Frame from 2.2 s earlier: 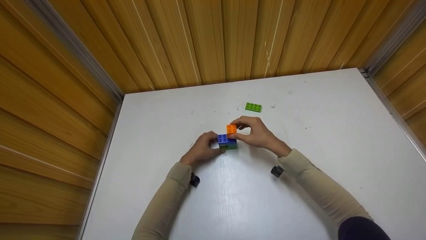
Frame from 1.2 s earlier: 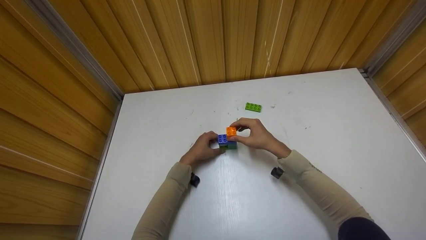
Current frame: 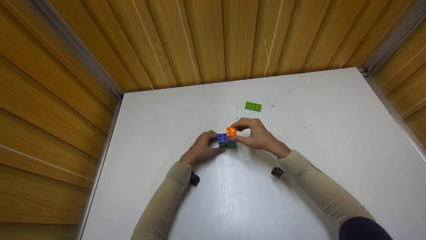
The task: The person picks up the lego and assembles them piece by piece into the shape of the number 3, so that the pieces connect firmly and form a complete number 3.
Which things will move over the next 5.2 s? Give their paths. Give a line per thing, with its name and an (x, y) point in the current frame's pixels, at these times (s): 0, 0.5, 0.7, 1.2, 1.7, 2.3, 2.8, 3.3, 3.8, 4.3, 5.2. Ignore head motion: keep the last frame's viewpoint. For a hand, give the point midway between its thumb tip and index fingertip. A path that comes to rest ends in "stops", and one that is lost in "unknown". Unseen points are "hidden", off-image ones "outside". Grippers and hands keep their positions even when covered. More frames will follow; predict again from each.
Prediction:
right hand: (233, 137) (233, 137) (233, 137) (233, 138) (233, 137) (233, 136) (236, 133) (241, 127) (246, 119) (250, 113) (256, 107)

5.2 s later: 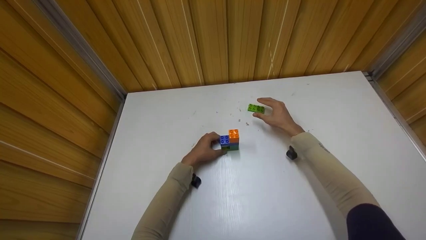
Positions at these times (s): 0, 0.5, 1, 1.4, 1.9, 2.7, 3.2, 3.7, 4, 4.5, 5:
lime green flat lego plate: (256, 109) (256, 109) (257, 108) (256, 108) (256, 108) (257, 107) (256, 106) (255, 105) (254, 105) (252, 104) (246, 105)

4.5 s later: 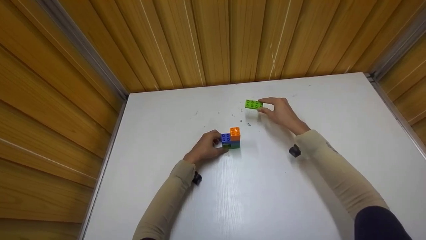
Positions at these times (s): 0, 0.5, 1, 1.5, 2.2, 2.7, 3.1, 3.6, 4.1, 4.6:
lime green flat lego plate: (254, 105) (248, 106) (242, 108) (238, 112) (234, 119) (232, 123) (231, 125) (230, 127) stops
right hand: (262, 107) (256, 109) (251, 112) (247, 116) (242, 122) (241, 126) (240, 128) (239, 130) stops

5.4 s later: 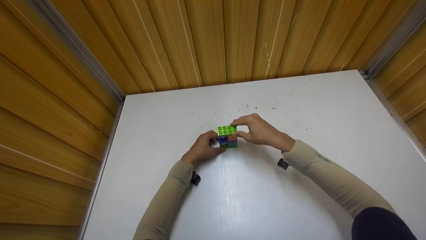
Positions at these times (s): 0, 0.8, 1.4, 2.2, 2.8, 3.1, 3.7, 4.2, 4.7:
orange square lego brick: (232, 137) (232, 137) (233, 138) (234, 134) (238, 131) (239, 128) (245, 119) stops
lime green flat lego plate: (227, 130) (227, 130) (227, 130) (229, 126) (232, 124) (234, 120) (240, 113) stops
blue and green lego stack: (228, 143) (228, 143) (229, 143) (229, 142) (233, 143) (236, 140) (243, 134) (246, 131) (247, 132)
left hand: (227, 147) (226, 145) (226, 140) (226, 139) (230, 138) (232, 134) (238, 129) (241, 128) (242, 128)
right hand: (235, 134) (235, 133) (235, 134) (239, 130) (241, 135) (244, 132) (252, 125) stops

